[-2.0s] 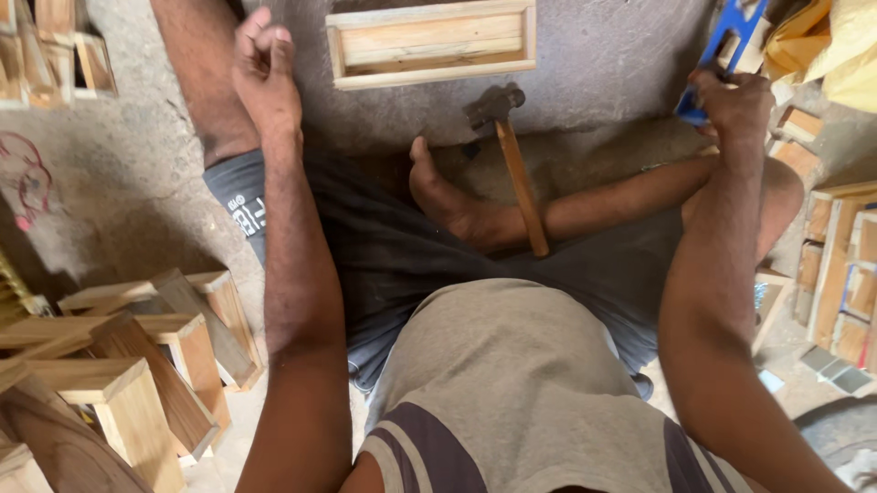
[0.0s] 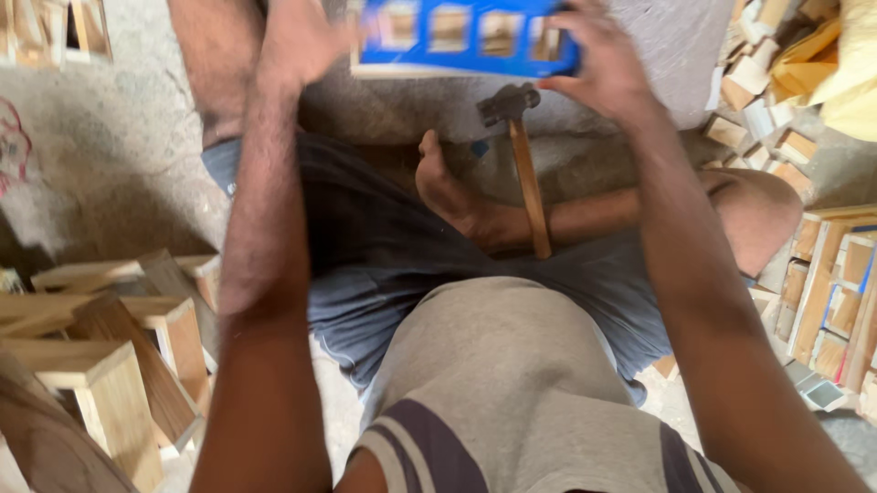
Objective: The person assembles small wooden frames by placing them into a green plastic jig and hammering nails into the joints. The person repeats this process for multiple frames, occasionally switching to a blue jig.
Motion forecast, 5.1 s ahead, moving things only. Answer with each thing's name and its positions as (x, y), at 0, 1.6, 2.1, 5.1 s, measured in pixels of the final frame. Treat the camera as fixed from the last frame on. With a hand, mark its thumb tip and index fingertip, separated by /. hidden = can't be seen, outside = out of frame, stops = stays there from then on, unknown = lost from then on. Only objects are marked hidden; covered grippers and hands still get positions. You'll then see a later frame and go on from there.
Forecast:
blue plastic plate with square cutouts: (469, 36) (414, 32) (409, 26) hidden
hammer with wooden handle: (525, 164) (525, 164) (525, 164) (598, 140)
right hand: (543, 89)/(558, 24) (509, 70)/(523, 41) (506, 60)/(513, 28) (569, 156)/(591, 141)

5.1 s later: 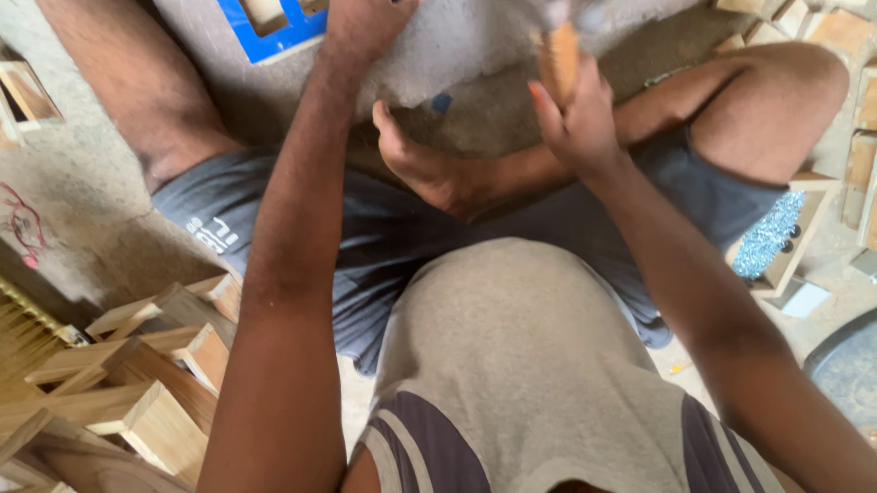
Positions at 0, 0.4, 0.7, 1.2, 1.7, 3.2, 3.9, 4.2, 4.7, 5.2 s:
blue plastic plate with square cutouts: hidden hidden (329, 7) outside outside (338, 31) hidden hidden hidden outside
rectangular wooden frame: hidden hidden (331, 19) outside outside hidden hidden hidden hidden outside
hammer with wooden handle: (562, 58) (577, 60) (562, 76) (552, 56) (538, 53) (426, 73) (438, 40) (394, 60) (456, 5) (485, 121)
right hand: (533, 86)/(555, 61) (557, 101)/(567, 107) (542, 102)/(555, 111) (533, 95)/(549, 101) (520, 99)/(538, 104) (439, 115)/(452, 94) (458, 100)/(464, 61) (429, 84)/(433, 63) (470, 63)/(483, 43) (497, 63)/(506, 37)

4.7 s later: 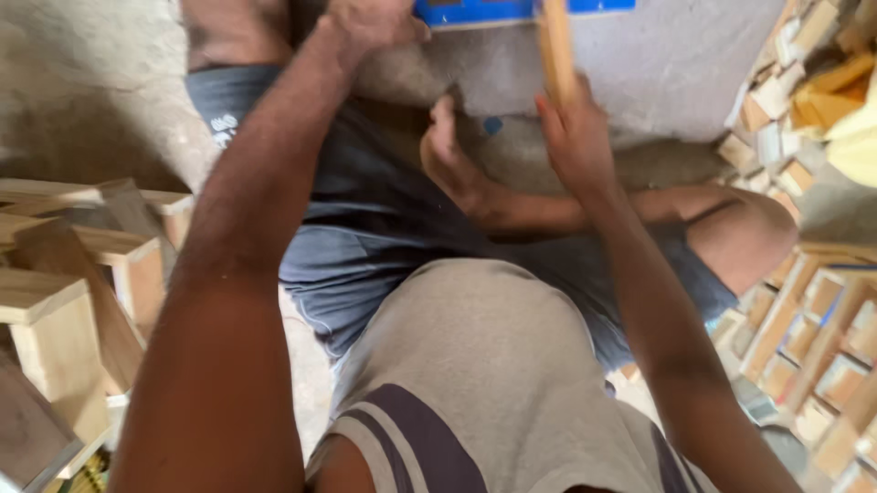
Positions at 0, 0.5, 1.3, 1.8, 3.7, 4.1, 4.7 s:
hammer with wooden handle: (558, 55) (531, 160) (531, 160) (564, 118) (607, 153) (589, 111) (588, 105)
right hand: (538, 106)/(553, 96) (558, 117)/(570, 101) (567, 67)/(576, 78) (546, 107)/(539, 112) (577, 172)/(587, 179) (564, 145)/(565, 157) (563, 135)/(567, 141)

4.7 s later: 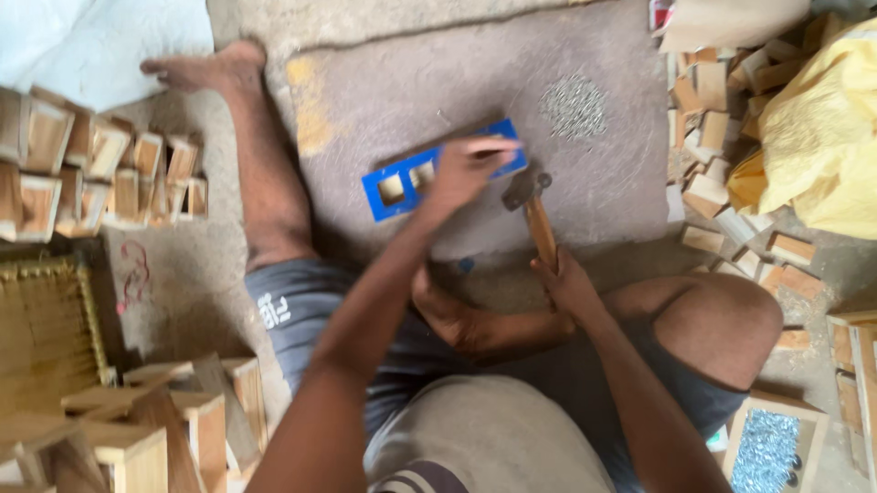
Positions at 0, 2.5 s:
hammer with wooden handle: (541, 236) (516, 270)
right hand: (533, 262)/(544, 265) (514, 300)/(527, 294)

